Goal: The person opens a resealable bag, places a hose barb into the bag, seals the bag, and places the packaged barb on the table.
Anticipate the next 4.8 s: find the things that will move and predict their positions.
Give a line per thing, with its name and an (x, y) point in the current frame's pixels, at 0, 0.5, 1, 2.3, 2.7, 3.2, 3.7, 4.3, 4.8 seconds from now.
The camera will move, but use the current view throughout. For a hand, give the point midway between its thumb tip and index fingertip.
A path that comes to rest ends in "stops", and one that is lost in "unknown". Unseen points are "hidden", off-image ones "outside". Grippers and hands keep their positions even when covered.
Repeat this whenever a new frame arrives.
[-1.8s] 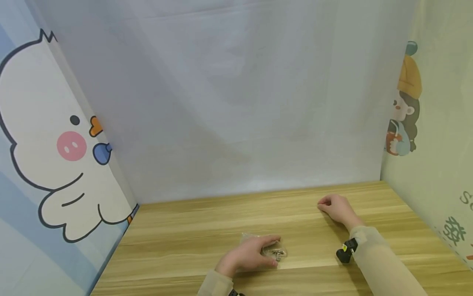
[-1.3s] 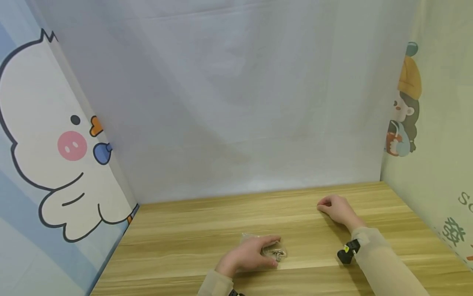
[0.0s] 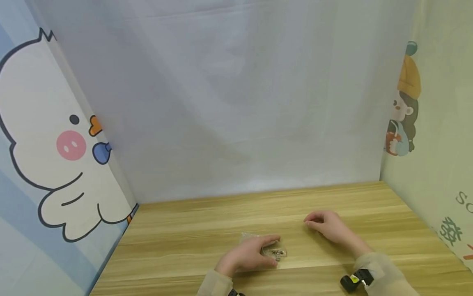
small metal hose barb: (305, 221) (299, 231) (292, 239) (281, 249) (281, 250) hidden hidden hidden hidden
right hand: (298, 219) (292, 227) (287, 235) (275, 244) (277, 245) (277, 250) (275, 250) (281, 241) (283, 238)

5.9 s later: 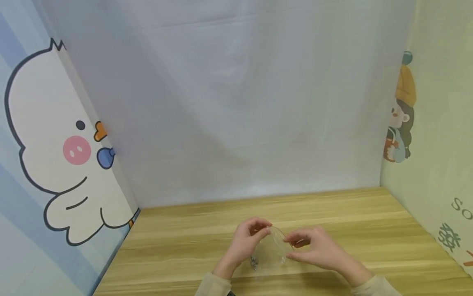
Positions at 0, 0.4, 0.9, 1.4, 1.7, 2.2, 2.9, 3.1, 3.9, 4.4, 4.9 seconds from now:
clear resealable bag with small metal parts: (268, 248) (274, 243) (279, 238) (279, 238) (281, 240) (281, 242) (278, 246) (278, 247) (278, 251) (282, 253) hidden
left hand: (266, 222) (262, 217) (264, 217) (264, 218) (267, 221) (270, 223) (273, 226) (274, 227) (266, 229) (268, 236) unknown
right hand: (280, 241) (286, 225) (290, 216) (290, 221) (288, 221) (284, 225) (277, 228) (276, 228) (283, 231) (287, 232) unknown

